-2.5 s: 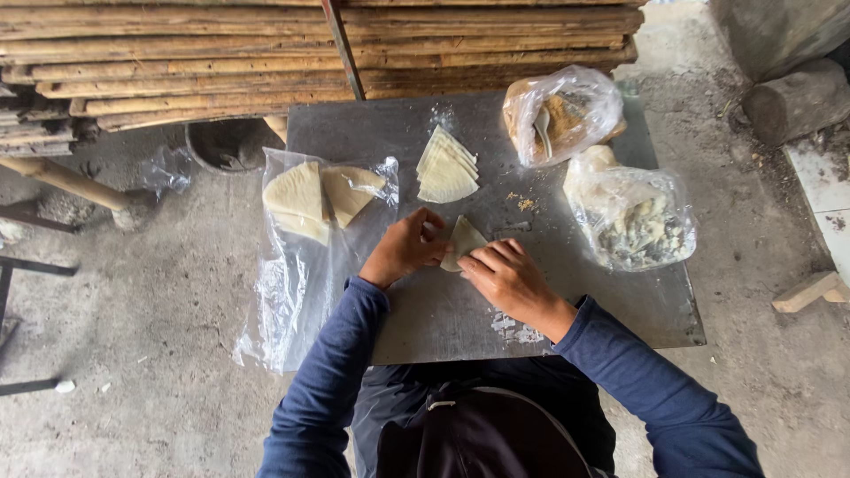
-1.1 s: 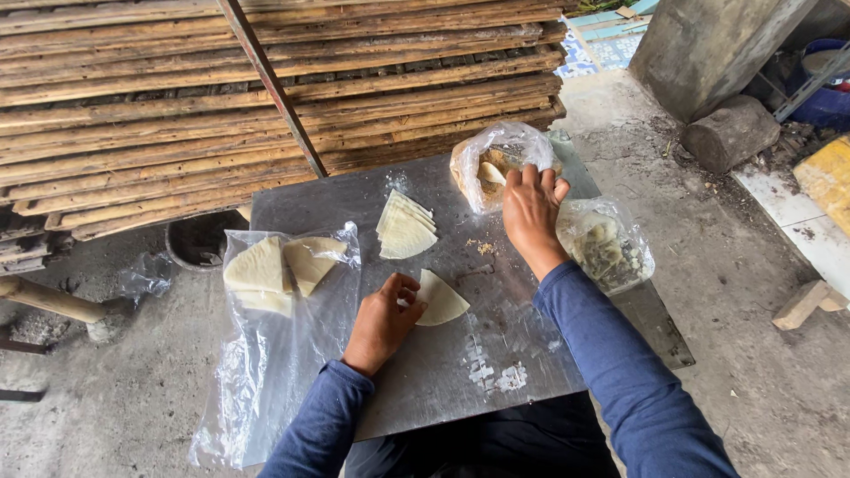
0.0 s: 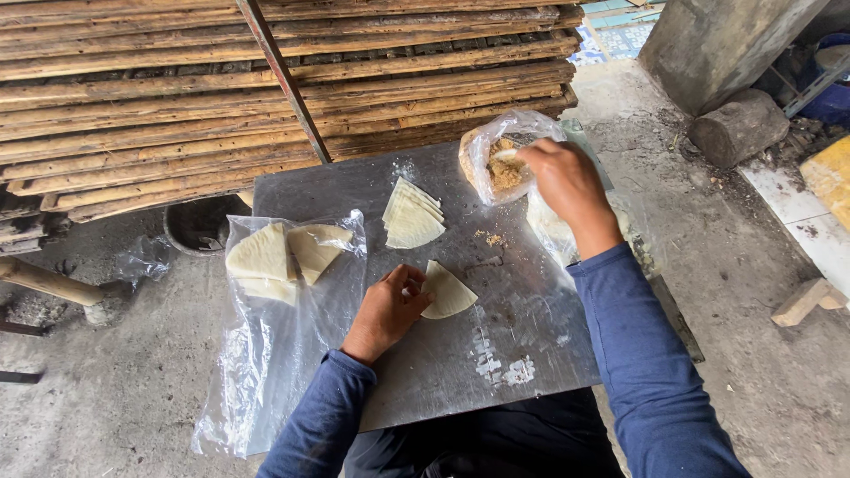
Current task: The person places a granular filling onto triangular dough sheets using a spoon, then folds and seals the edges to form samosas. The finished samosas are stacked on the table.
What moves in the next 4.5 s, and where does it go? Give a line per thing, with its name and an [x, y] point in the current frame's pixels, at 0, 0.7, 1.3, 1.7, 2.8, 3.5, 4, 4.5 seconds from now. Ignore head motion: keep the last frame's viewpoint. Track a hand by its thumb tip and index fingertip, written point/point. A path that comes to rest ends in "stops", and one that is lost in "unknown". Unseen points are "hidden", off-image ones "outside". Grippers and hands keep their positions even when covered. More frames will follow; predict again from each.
white plastic spoon: [509, 155] [517, 164] [525, 180] [462, 281] [470, 264] [507, 159] stops
triangular dough sheet: [446, 292] [442, 293] [439, 294] [439, 301] [435, 299] [434, 297] stops
left hand: [431, 294]/[419, 279] [424, 298]/[417, 280] [418, 305]/[413, 287] [414, 310]/[408, 290] [411, 307]/[405, 294] [413, 307]/[412, 295] [419, 310]/[414, 294] [423, 310]/[417, 293]
right hand: [540, 160]/[521, 155] [536, 161]/[531, 158] [564, 182]/[557, 176] [498, 276]/[488, 268] [507, 262]/[505, 260] [487, 277]/[480, 260] [461, 307]/[456, 299] [448, 305]/[437, 301]

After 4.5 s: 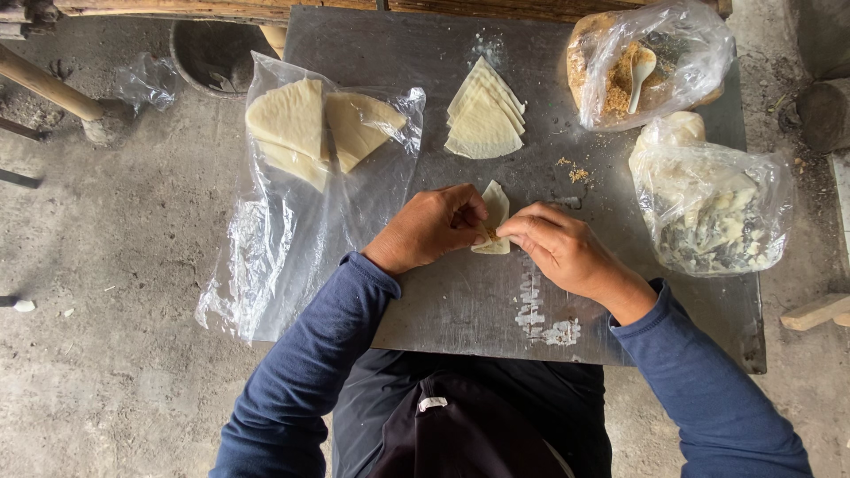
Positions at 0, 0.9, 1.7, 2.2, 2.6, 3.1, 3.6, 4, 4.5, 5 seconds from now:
left hand: [485, 238]/[481, 217] [487, 254]/[484, 234] [487, 237]/[487, 229] [492, 226]/[482, 210] [491, 240]/[483, 229] [491, 232]/[483, 220] [493, 226]/[484, 209] [484, 214]/[477, 205] [486, 216]/[474, 210] [489, 214]/[480, 205]
right hand: [513, 238]/[503, 232] [505, 258]/[498, 236] [507, 237]/[503, 228] [505, 234]/[505, 224] [496, 245]/[498, 235] [497, 246]/[499, 237] [499, 241]/[503, 229] [499, 233]/[501, 220] [504, 226]/[505, 213] [506, 217]/[505, 203]

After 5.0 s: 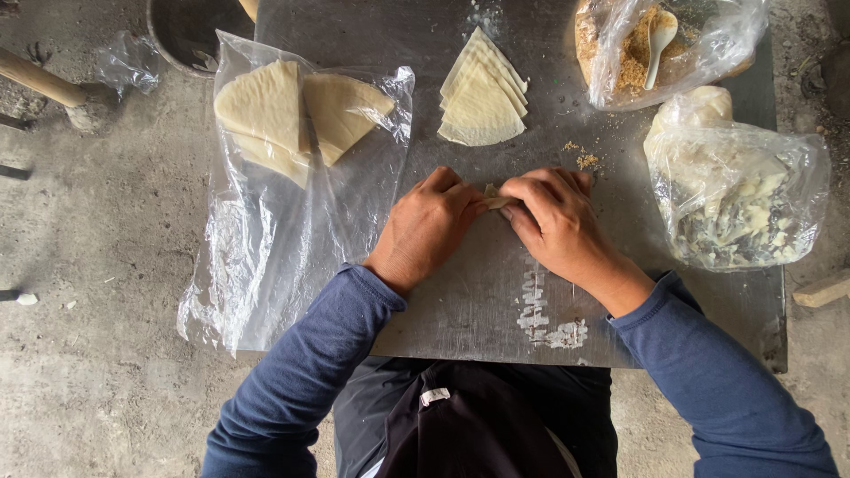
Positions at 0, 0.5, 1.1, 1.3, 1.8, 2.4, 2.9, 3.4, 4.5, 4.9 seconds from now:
white plastic spoon: [659, 42] [659, 42] [659, 42] [659, 42] [659, 42] [659, 42] [659, 42] [659, 42] [659, 42] [665, 24]
triangular dough sheet: [493, 199] [498, 195] [506, 187] [511, 190] [523, 426] hidden hidden hidden hidden hidden
triangular dough sheet: [481, 109] [481, 109] [481, 109] [481, 109] [481, 109] [484, 108] [479, 104] [472, 91] [506, 198] [514, 202]
left hand: [484, 208]/[475, 197] [473, 205]/[482, 184] [480, 196]/[480, 172] [487, 196]/[488, 172] [451, 155]/[445, 138] [450, 135]/[434, 122] [453, 126]/[442, 123] [454, 131]/[445, 114] [481, 189]/[474, 179] [479, 203]/[473, 191]
right hand: [504, 210]/[502, 195] [507, 212]/[502, 193] [502, 200]/[506, 174] [507, 195]/[512, 181] [538, 421]/[533, 406] [501, 310]/[501, 303] [503, 278]/[503, 247] [494, 78]/[498, 76] [522, 202]/[528, 188] [632, 86]/[652, 71]

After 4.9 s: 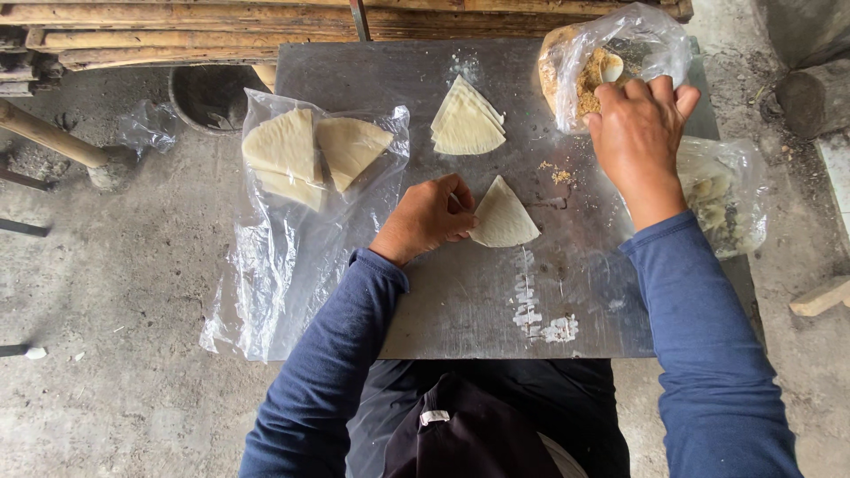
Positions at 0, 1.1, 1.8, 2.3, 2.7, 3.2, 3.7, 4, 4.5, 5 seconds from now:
white plastic spoon: [611, 70] [649, 73] [623, 94] [613, 99] [630, 91] [546, 197] [520, 213] [524, 215] [605, 145] [595, 92]
right hand: [592, 119]/[606, 106] [684, 94]/[672, 88] [667, 97]/[654, 93] [657, 93]/[639, 95] [690, 91]/[671, 82] [598, 193]/[587, 190] [560, 218]/[555, 215] [560, 223]/[549, 220] [659, 163]/[647, 163] [601, 148]/[609, 121]

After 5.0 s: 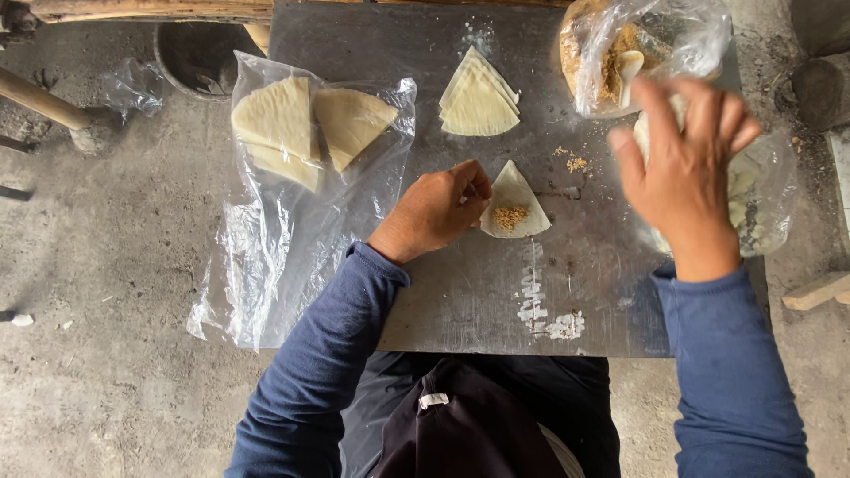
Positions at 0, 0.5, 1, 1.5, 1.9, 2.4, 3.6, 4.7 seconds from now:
triangular dough sheet: [513, 207] [511, 209] [508, 206] [508, 205] [508, 204] [508, 200] [507, 193] [509, 189]
left hand: [479, 204]/[481, 194] [491, 217]/[485, 201] [491, 218]/[492, 208] [496, 215]/[497, 206] [498, 220]/[500, 209] [498, 227]/[496, 216] [496, 198]/[496, 177] [503, 205]/[493, 194]
right hand: [622, 138]/[634, 109] [546, 228]/[537, 219] [536, 219]/[525, 213] [517, 222]/[516, 211] [521, 228]/[509, 218] [518, 255]/[512, 226] [521, 198]/[523, 185] [508, 211]/[514, 201]

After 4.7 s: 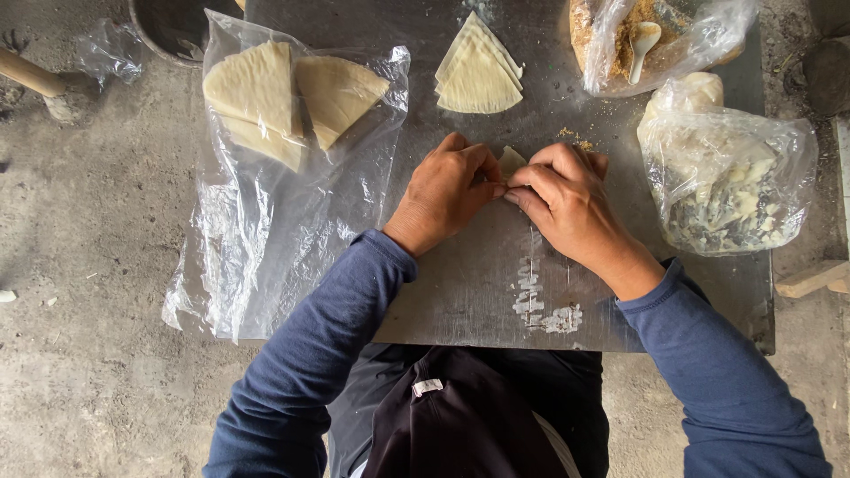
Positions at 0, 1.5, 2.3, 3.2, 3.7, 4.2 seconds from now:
triangular dough sheet: [509, 171] [502, 164] [507, 161] [517, 152] [525, 158] [522, 267]
left hand: [502, 189]/[491, 177] [490, 165]/[484, 161] [499, 167]/[488, 154] [500, 158]/[494, 140] [509, 164]/[500, 142] [463, 123]/[471, 101]
right hand: [507, 196]/[514, 186] [505, 176]/[507, 169] [513, 173]/[514, 158] [516, 176]/[517, 134] [523, 162]/[525, 148] [540, 286]/[540, 255]

